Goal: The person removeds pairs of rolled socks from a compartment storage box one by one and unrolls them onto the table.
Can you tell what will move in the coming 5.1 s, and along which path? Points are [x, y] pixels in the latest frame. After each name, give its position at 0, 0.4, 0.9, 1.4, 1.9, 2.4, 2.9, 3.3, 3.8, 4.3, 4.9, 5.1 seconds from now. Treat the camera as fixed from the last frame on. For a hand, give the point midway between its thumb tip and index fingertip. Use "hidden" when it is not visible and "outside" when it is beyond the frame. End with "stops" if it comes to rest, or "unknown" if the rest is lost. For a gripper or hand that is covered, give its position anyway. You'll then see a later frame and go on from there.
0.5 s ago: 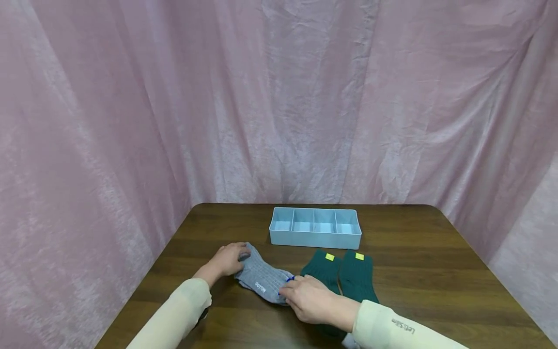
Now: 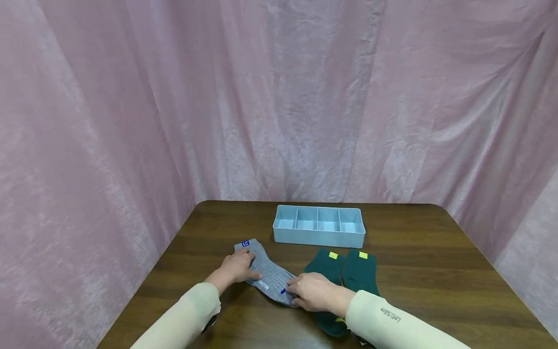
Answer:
gray sock with blue marks: [268, 274] [270, 280] [272, 283] [275, 283] [282, 280] [283, 280] [283, 283] [283, 282] [282, 282] [281, 281] stops
gray sock with blue marks: [269, 278] [271, 284] [273, 287] [276, 288] [282, 287] stops
left hand: [255, 265] [261, 267] [266, 270] [274, 269] [279, 272] [279, 269] [265, 261] [262, 265] [264, 266] [266, 265] [262, 264] [259, 263]
right hand: [286, 297] [284, 313] [282, 323] [276, 321] [279, 310] [283, 298] [296, 284] [295, 291] stops

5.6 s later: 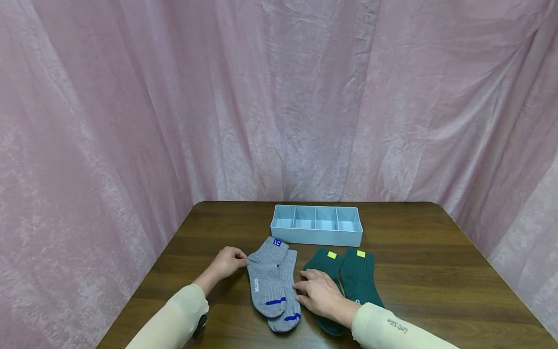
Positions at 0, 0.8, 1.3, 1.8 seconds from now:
gray sock with blue marks: [266, 276] [260, 275] [248, 276] hidden
left hand: [246, 262] [240, 263] [230, 262] unknown

